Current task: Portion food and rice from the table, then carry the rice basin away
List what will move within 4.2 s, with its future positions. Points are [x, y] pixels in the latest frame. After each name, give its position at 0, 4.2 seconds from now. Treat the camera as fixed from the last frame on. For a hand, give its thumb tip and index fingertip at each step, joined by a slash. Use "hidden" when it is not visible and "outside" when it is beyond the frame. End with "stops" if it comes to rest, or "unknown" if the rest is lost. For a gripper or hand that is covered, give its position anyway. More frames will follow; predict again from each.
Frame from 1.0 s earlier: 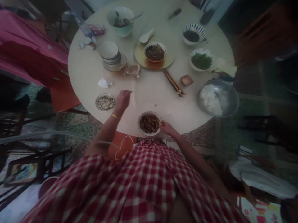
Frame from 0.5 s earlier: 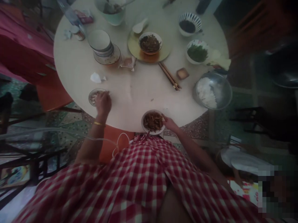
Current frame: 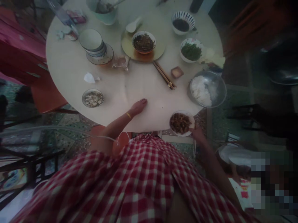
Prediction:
white bowl of brown food: [181, 123] [175, 111]
left hand: [142, 107]/[148, 103] [130, 105]/[128, 99]
right hand: [188, 129]/[188, 128] [209, 109]/[197, 112]

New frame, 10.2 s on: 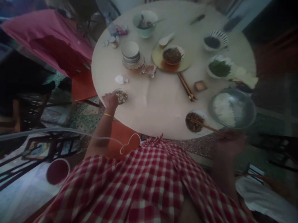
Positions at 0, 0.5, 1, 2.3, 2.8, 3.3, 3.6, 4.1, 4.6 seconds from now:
pair of wooden chopsticks: hidden [213, 132] [216, 123] [220, 131] [213, 125] [215, 125] [187, 119] [168, 119] [170, 118]
left hand: [115, 95]/[115, 95] [126, 97]/[127, 94] [134, 119]/[136, 116] [140, 126]/[141, 122] [171, 115]/[171, 115] [199, 115]/[200, 120] [190, 112]/[194, 114] [174, 114]/[172, 115] [178, 115]/[176, 115]

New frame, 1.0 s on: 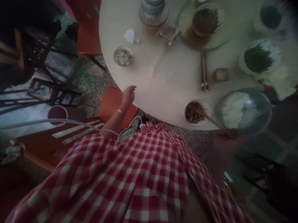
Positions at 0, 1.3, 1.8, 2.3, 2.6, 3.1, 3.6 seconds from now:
pair of wooden chopsticks: [215, 123] [216, 130] [212, 123] [214, 122] [188, 107] [168, 101] [170, 100]
left hand: [132, 90]/[136, 87] [137, 99]/[139, 95] [172, 97]/[172, 97] [202, 107]/[200, 113] [194, 100]/[197, 104] [176, 98]/[173, 99] [180, 100]/[178, 100]
right hand: [247, 137]/[233, 132] [240, 140]/[229, 139] [231, 129]/[220, 128] [217, 125]/[207, 122] [196, 127]/[194, 119] [204, 126]/[202, 122] [190, 117]/[191, 114]

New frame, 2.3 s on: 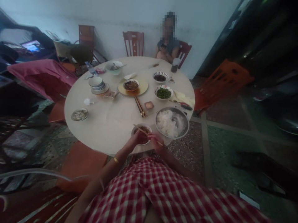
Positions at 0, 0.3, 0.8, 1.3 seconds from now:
pair of wooden chopsticks: [150, 136] [132, 133] [122, 135] [121, 133]
left hand: [141, 129]/[146, 134] [135, 126]/[138, 129] [126, 130]/[127, 131] [128, 131]/[129, 131]
right hand: [152, 138]/[147, 139] [145, 147]/[142, 141] [157, 143]/[157, 141] [147, 141]/[148, 138]

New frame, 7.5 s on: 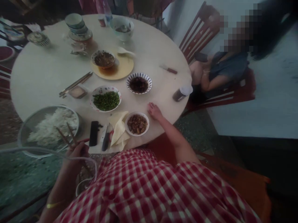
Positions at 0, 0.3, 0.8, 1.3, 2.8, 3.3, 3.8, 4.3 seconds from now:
pair of wooden chopsticks: [72, 144] [67, 145] [79, 137] [76, 136] [74, 144] [75, 142] [72, 143] [73, 133]
left hand: [86, 142]/[88, 141] [83, 143]/[85, 142] [92, 136]/[95, 135] [91, 139]/[93, 138] [88, 143]/[90, 141] [90, 140]/[91, 139] [87, 140]/[88, 139] [88, 135]/[90, 134]
right hand: [148, 112]/[147, 106] [151, 111]/[149, 106] [151, 128]/[150, 121] [156, 127]/[162, 119] [161, 119]/[161, 121] [138, 125]/[140, 127] [157, 113]/[156, 109] [162, 114]/[162, 110]

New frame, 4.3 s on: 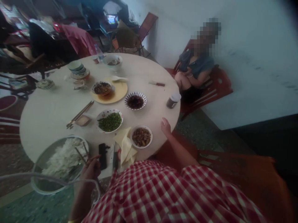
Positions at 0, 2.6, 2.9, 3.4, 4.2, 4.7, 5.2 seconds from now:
pair of wooden chopsticks: [85, 157] [87, 158] [87, 160] [90, 162] [91, 166] hidden hidden
left hand: [99, 156]/[99, 156] [100, 154]/[99, 158] [99, 156]/[99, 160] [102, 157]/[102, 160] [105, 161]/[104, 163] unknown
right hand: [162, 122]/[161, 118] [153, 104]/[152, 103] [155, 102]/[154, 99] [157, 107]/[154, 108] [144, 138]/[138, 139] [160, 105]/[158, 105] [145, 127]/[144, 128]

